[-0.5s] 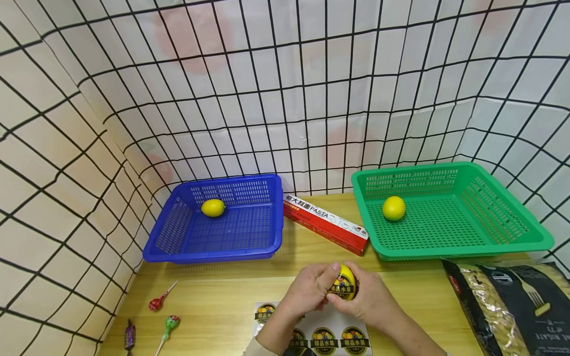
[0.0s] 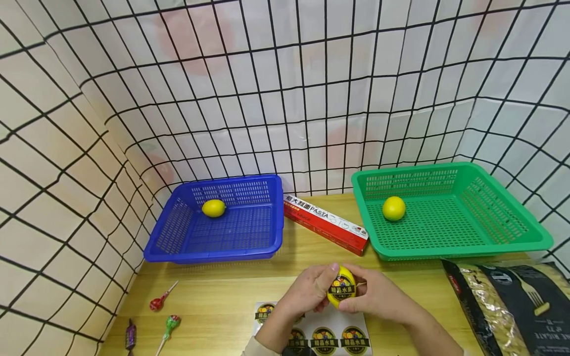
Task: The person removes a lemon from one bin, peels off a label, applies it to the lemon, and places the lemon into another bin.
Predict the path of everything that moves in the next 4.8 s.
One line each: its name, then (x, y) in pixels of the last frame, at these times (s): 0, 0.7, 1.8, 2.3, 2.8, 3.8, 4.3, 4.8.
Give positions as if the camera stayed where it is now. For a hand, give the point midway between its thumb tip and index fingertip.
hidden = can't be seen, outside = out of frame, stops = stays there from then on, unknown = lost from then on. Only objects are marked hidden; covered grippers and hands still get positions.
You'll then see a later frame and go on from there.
yellow lemon: (342, 287) (341, 299) (348, 247) (374, 228) (397, 224) (402, 236) (386, 230) (391, 241)
left hand: (342, 278) (348, 292) (353, 245) (384, 227) (407, 223) (412, 237) (400, 230) (361, 264)
right hand: (339, 285) (349, 292) (437, 241) stops

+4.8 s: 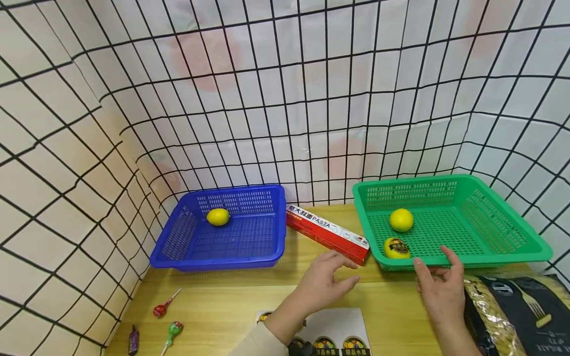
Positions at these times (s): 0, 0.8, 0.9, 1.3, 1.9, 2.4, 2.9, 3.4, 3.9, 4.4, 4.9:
yellow lemon: (218, 217) (218, 217) (218, 217) (218, 217) (219, 215) (220, 217) (216, 218) (218, 214) (222, 233) (257, 291) (304, 295)
left hand: (361, 271) (249, 233) (243, 227) (219, 185) (223, 211) (227, 216) (222, 218) (226, 215) (232, 227) (265, 284) (310, 285)
right hand: (433, 251) (327, 261) (316, 259) (282, 237) (280, 237) (280, 236) (280, 236) (279, 236) (283, 235) (298, 294) (314, 335)

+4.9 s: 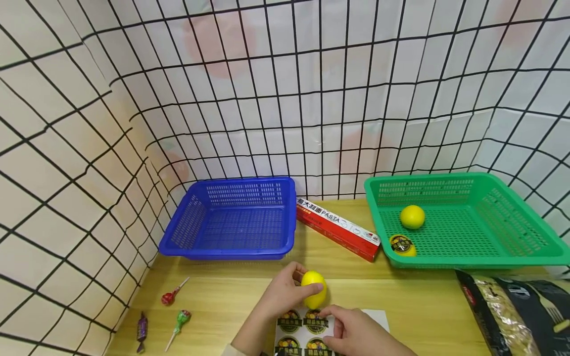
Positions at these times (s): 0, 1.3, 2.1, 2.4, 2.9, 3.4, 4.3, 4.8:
yellow lemon: (313, 290) (337, 271) stops
round black and gold sticker: (315, 320) (315, 320) (313, 323) (314, 322) (317, 303) (323, 294) (331, 259) (332, 260)
left hand: (319, 280) (308, 319) (309, 321) (310, 322) (312, 307) (319, 297) (329, 264) (330, 265)
right hand: (323, 330) (320, 318) (321, 320) (323, 316) (327, 305) (334, 294) (346, 257) (347, 258)

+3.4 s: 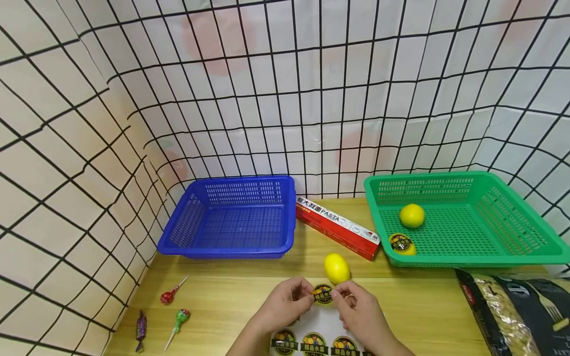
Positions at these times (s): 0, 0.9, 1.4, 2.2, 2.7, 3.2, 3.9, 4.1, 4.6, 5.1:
round black and gold sticker: (323, 294) (332, 259) (333, 260) (334, 262) (333, 260) (340, 278) (335, 281) (338, 282) stops
left hand: (318, 296) (329, 263) (329, 264) (329, 260) (338, 259) (344, 271) (347, 272) (344, 271) (337, 272) (344, 272)
right hand: (334, 293) (346, 256) (347, 257) (344, 256) (337, 250) (335, 257) (339, 255) (340, 254) (343, 254) (352, 251)

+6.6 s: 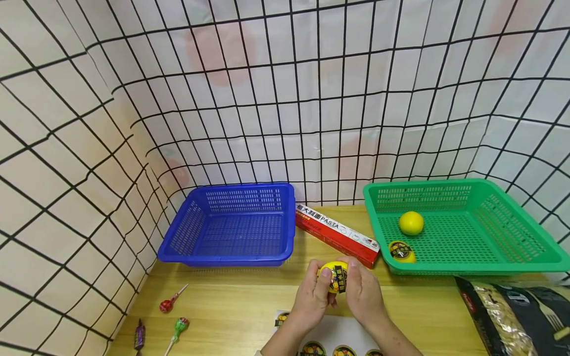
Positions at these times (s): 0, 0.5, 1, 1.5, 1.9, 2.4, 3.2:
yellow lemon: (336, 276) (339, 276) (331, 273) (342, 255) (376, 231) (409, 221) (408, 231)
round black and gold sticker: (338, 280) (333, 279) (332, 276) (349, 263) hidden hidden hidden
left hand: (336, 269) (333, 270) (329, 267) (344, 254) (377, 230) (414, 219) (413, 219)
right hand: (348, 260) (339, 264) (363, 257) (443, 259) (454, 258) stops

